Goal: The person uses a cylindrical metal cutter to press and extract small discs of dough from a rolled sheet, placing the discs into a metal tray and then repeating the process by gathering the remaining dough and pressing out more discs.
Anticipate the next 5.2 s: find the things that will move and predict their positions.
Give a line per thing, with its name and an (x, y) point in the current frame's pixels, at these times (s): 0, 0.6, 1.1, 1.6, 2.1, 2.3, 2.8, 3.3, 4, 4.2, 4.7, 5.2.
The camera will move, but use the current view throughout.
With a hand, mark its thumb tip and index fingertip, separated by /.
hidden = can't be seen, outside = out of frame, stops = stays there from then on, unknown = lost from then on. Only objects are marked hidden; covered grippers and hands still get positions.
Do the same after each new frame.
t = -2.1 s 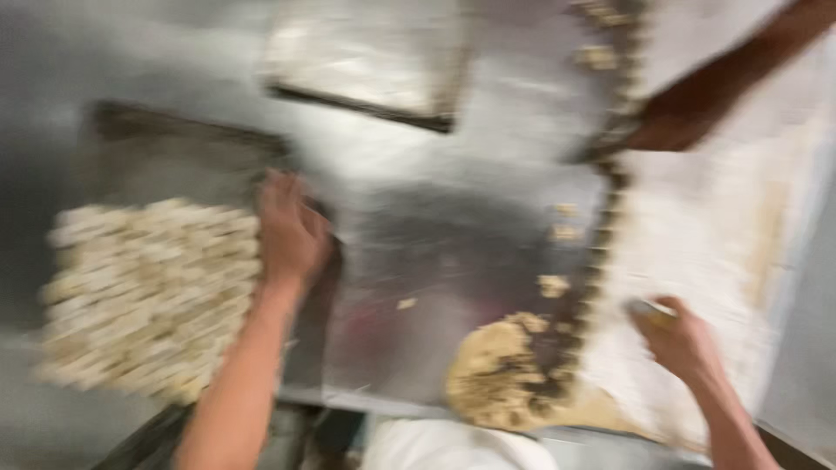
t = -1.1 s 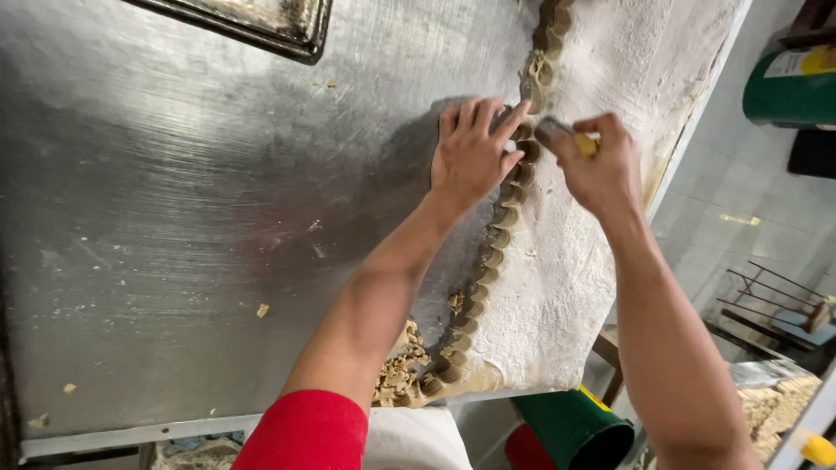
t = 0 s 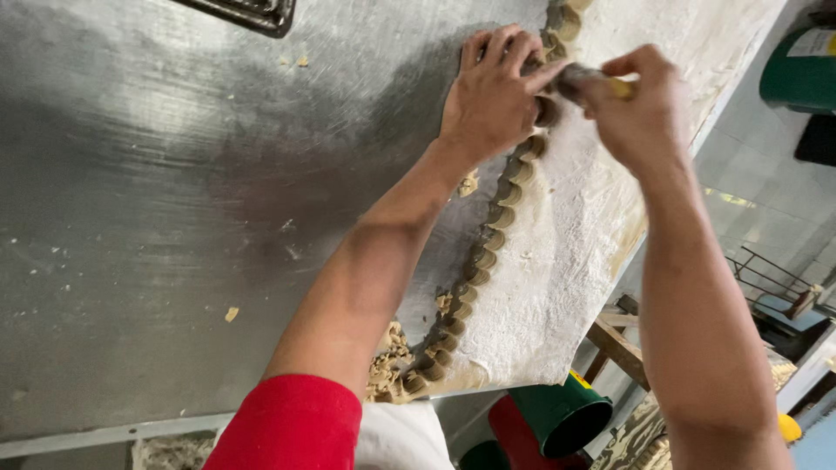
cylindrical metal dough cutter with yellow handle: (590, 85) (557, 81) (600, 53) (568, 64) (413, 259) (490, 340) (410, 363) (360, 354) (92, 447) (125, 431) (325, 382) (484, 365)
stack of dough discs: hidden hidden hidden hidden hidden (398, 293) outside outside hidden hidden hidden hidden
left hand: (534, 100)/(566, 58) (526, 100)/(525, 94) (528, 49)/(564, 30) (534, 70)/(538, 66) (410, 189)/(439, 166) (384, 260)/(420, 240) outside outside outside outside outside (376, 343)/(354, 314)
right hand: (596, 88)/(609, 79) (567, 65)/(580, 65) (604, 53)/(622, 42) (578, 51)/(583, 48) (424, 266)/(421, 246) (465, 357)/(498, 321) (415, 370)/(436, 347) (367, 365)/(379, 353) outside/(10, 315) (37, 418)/(75, 312) (332, 359)/(329, 337) (476, 376)/(490, 349)

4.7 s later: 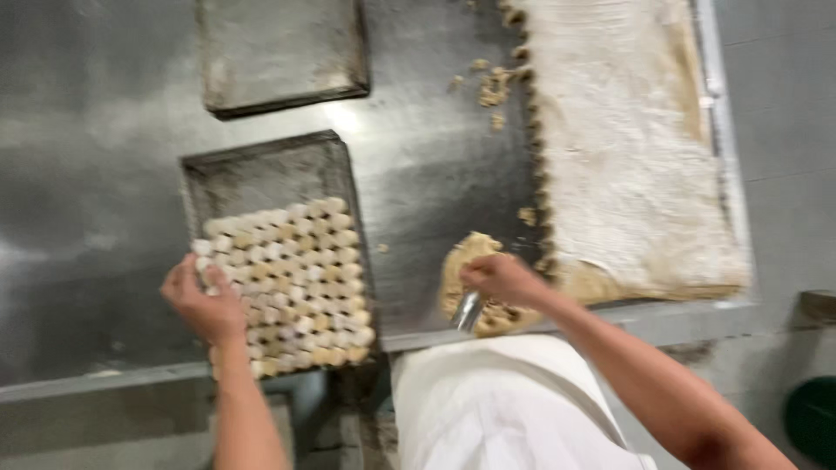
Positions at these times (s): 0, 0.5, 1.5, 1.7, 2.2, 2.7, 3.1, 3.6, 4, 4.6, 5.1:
cylindrical metal dough cutter with yellow handle: (469, 307) (610, 265) (587, 287) (592, 268) (572, 270) (591, 250) (572, 252) (507, 240) (486, 182) (559, 248) (603, 250)
stack of dough discs: hidden hidden hidden hidden hidden hidden hidden (466, 269) (397, 213) (195, 242) (332, 199)
left hand: (206, 278)/(195, 260) (501, 272)/(470, 244) (561, 296)/(563, 275) (557, 283)/(564, 267) (551, 281)/(548, 273) (558, 268)/(560, 254) (558, 278)/(557, 272) (447, 256)/(473, 241) (372, 208)/(400, 191) (199, 249)/(198, 230) (330, 209)/(336, 186)
right hand: (463, 276)/(463, 275) (602, 274)/(613, 254) (585, 291)/(587, 277) (590, 271)/(603, 256) (571, 275)/(575, 259) (582, 252)/(598, 236) (576, 249)/(582, 243) (510, 271)/(510, 222) (500, 181)/(499, 164) (589, 270)/(598, 284) (596, 271)/(612, 304)

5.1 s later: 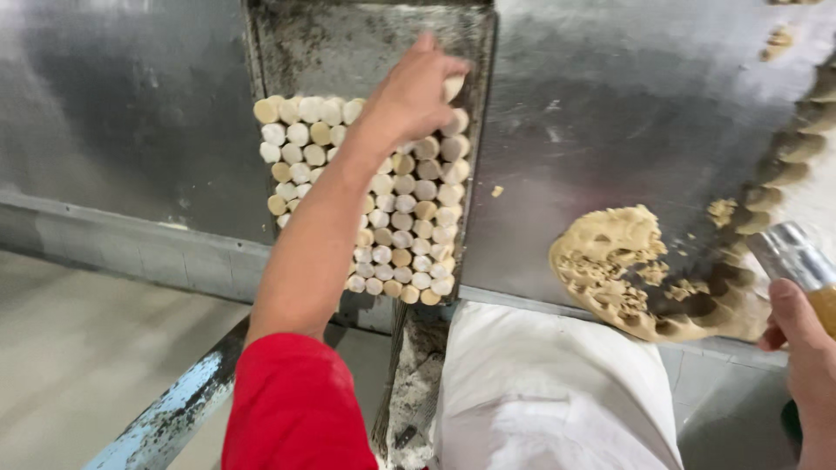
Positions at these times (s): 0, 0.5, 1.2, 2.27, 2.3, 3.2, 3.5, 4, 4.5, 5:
cylindrical metal dough cutter with yellow handle: (803, 268) (823, 291) (783, 255) outside outside (664, 271) (819, 230) (830, 165) (818, 215) outside
stack of dough discs: hidden hidden hidden hidden hidden hidden (661, 226) (574, 128) (361, 81) (351, 89)
left hand: (445, 103)/(461, 68) (500, 119)/(505, 99) (742, 253)/(745, 240) (757, 214)/(786, 206) (756, 212)/(792, 201) (667, 237)/(702, 205) (677, 189)/(729, 172) (559, 106)/(607, 83) (373, 96)/(376, 66) (353, 102)/(355, 72)
right hand: (775, 292)/(767, 331) (807, 296)/outside (777, 247)/(812, 241) (824, 237)/outside (832, 234)/outside (683, 300)/(693, 272) (825, 251)/outside outside (787, 260)/(800, 267) (829, 257)/outside

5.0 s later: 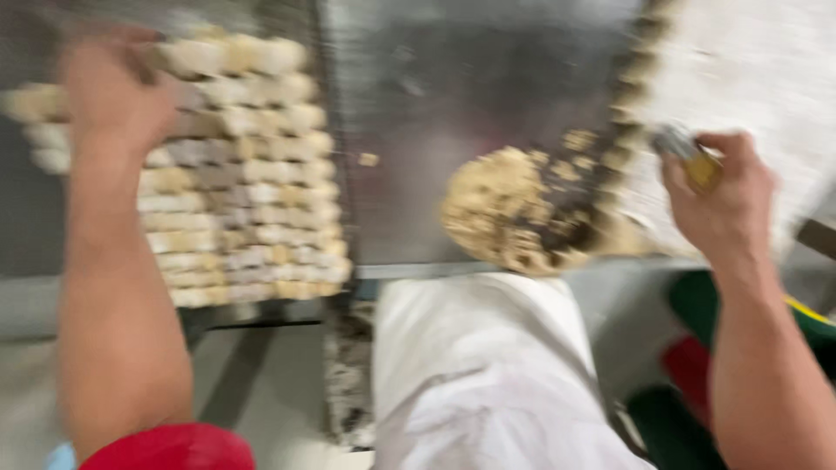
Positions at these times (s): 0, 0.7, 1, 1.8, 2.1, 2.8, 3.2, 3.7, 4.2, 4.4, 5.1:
cylindrical metal dough cutter with yellow handle: (687, 157) (653, 97) (693, 90) (695, 67) (710, 42) (591, 139) (702, 99) (673, 164) (685, 181) (689, 187) (722, 11)
stack of dough discs: hidden hidden hidden hidden hidden hidden (542, 110) (147, 49) (62, 39) (77, 57) hidden
left hand: (159, 73)/(148, 33) (618, 112)/(620, 98) (628, 90)/(653, 70) (629, 73)/(651, 53) (649, 58)/(665, 39) (573, 98)/(579, 50) (519, 83)/(569, 58) (169, 73)/(141, 15) (84, 64)/(70, 23) (84, 73)/(81, 35) (664, 42)/outside
right hand: (670, 162)/(706, 151) (658, 88)/(670, 86) (677, 101)/(706, 79) (686, 73)/(707, 45) (713, 37)/(740, 18) (592, 150)/(591, 123) (717, 125)/(774, 70) (655, 192)/(656, 209) (654, 209)/(658, 207) (650, 206)/(666, 193) (707, 15)/outside

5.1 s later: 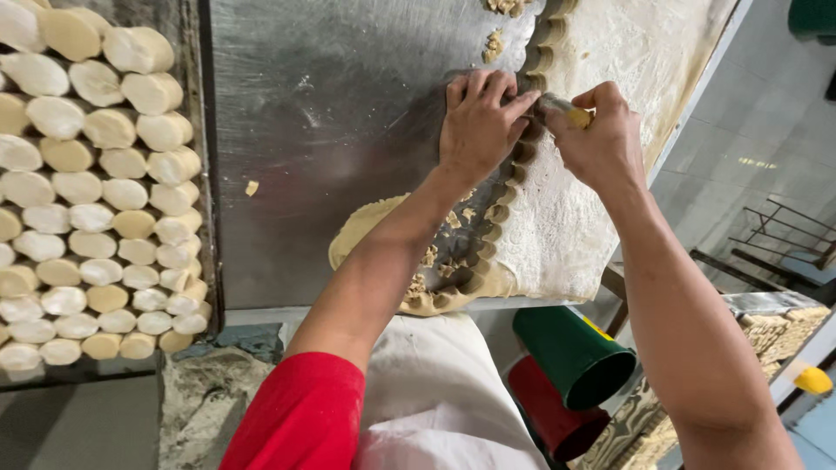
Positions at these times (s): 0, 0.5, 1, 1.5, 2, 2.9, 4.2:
cylindrical metal dough cutter with yellow handle: (562, 111) (541, 107) (559, 81) (590, 67) (562, 56) (532, 193) (532, 199)
stack of dough discs: hidden hidden hidden hidden hidden (294, 89) outside
left hand: (522, 124)/(535, 93) (509, 113)/(511, 94) (528, 103)/(531, 77) (539, 71)/(563, 46) (524, 72)/(533, 53) (289, 57)/(346, 33) (313, 83)/(308, 21)
right hand: (553, 111)/(580, 106) (540, 111)/(552, 102) (558, 78)/(567, 78) (581, 73)/(611, 59) (570, 53)/(573, 44) (546, 206)/(571, 184) (524, 207)/(547, 187)

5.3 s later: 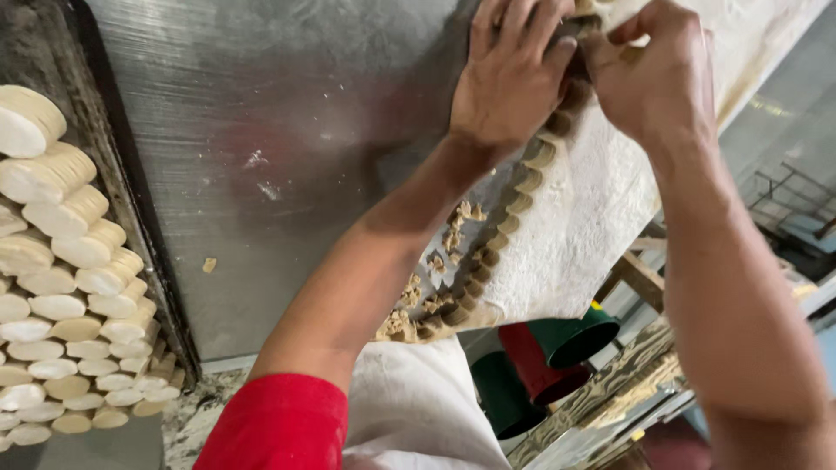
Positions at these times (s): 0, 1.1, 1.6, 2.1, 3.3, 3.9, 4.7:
cylindrical metal dough cutter with yellow handle: (588, 46) (610, 17) outside outside outside (481, 371) (740, 313)
stack of dough discs: hidden hidden hidden hidden hidden (429, 285) (434, 348)
left hand: (556, 71)/(558, 42) (571, 15)/outside outside outside outside (466, 250)/(503, 272) (406, 306)/(481, 322)
right hand: (598, 43)/(616, 36) outside outside outside outside (494, 419)/(543, 387) (833, 428)/(769, 400)

